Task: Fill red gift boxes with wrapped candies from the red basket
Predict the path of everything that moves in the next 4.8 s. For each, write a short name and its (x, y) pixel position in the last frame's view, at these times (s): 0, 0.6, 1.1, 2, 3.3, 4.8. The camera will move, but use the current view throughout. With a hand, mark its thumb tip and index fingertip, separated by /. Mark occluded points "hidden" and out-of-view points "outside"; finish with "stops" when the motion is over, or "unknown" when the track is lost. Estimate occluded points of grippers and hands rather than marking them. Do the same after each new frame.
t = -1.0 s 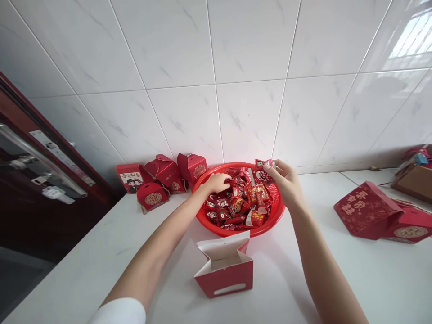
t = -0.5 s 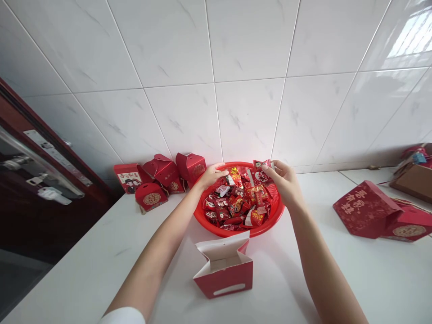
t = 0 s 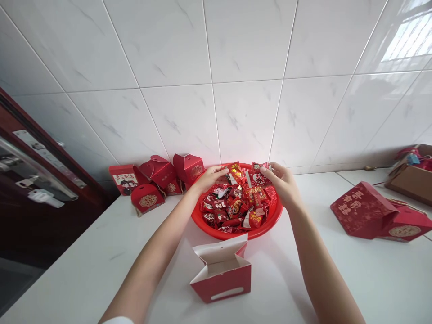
small bunch of red wrapped candies: (260, 173) (253, 185) (257, 186) (251, 195) (251, 191) (264, 174)
red and yellow wrapped candy: (235, 173) (236, 169) (228, 172) (236, 176) (228, 211) (228, 211)
left hand: (232, 170)/(231, 173) (238, 178)/(236, 171) (231, 177)/(227, 175) (242, 192)/(237, 178) (243, 193)/(242, 186) (228, 195)/(232, 191)
right hand: (258, 166)/(259, 173) (249, 179)/(247, 183) (254, 178)/(258, 185) (240, 190)/(246, 194) (244, 189)/(246, 188) (259, 169)/(267, 177)

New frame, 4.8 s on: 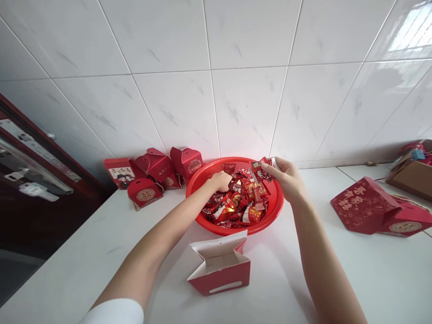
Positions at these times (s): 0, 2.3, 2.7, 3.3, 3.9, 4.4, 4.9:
small bunch of red wrapped candies: (265, 169) (269, 167) (271, 166) (268, 168) (254, 177) stops
square red candy packet: hidden (242, 172) (241, 167) (239, 169) (250, 164) stops
left hand: (227, 190)/(232, 186) (241, 177)/(244, 169) (238, 170)/(240, 165) (242, 166)/(242, 161) (246, 167)/(244, 159) (247, 174)/(247, 162) (247, 173)/(244, 159)
right hand: (259, 164)/(267, 172) (266, 160)/(280, 173) (268, 160)/(281, 171) (263, 163)/(273, 173) (251, 172)/(250, 166) (251, 168)/(249, 167) (253, 165)/(248, 166)

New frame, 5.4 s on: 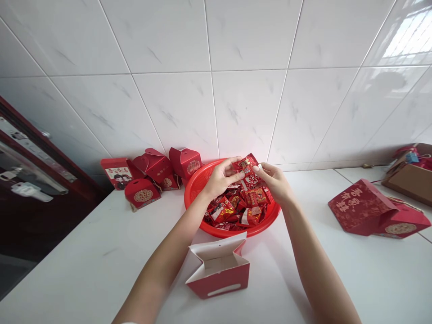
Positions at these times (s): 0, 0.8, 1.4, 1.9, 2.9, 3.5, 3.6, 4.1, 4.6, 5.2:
small bunch of red wrapped candies: (252, 177) (252, 178) (253, 179) (252, 179) (272, 168) (273, 167) (274, 167) (272, 168) (257, 177) (257, 175)
square red candy packet: (247, 165) (247, 164) (248, 164) (249, 165) (271, 157) (272, 156) (273, 156) (270, 158) (252, 171) (252, 168)
small red and white wrapped candy: hidden hidden hidden hidden hidden hidden hidden (241, 160) (255, 161) (257, 160)
left hand: (246, 174)/(244, 159) (246, 175)/(243, 158) (247, 176)/(244, 159) (247, 176)/(244, 159) (238, 193)/(242, 194) (238, 202)/(241, 192) (230, 214)/(236, 197) (245, 166)/(246, 163) (241, 173)/(246, 171) (246, 174)/(246, 171)
right hand: (251, 166)/(250, 172) (250, 170)/(250, 171) (251, 170)/(250, 170) (250, 170)/(249, 172) (274, 158)/(276, 165) (275, 158)/(277, 165) (275, 157)/(278, 165) (273, 159)/(275, 166) (258, 166)/(257, 169) (258, 164)/(258, 166)

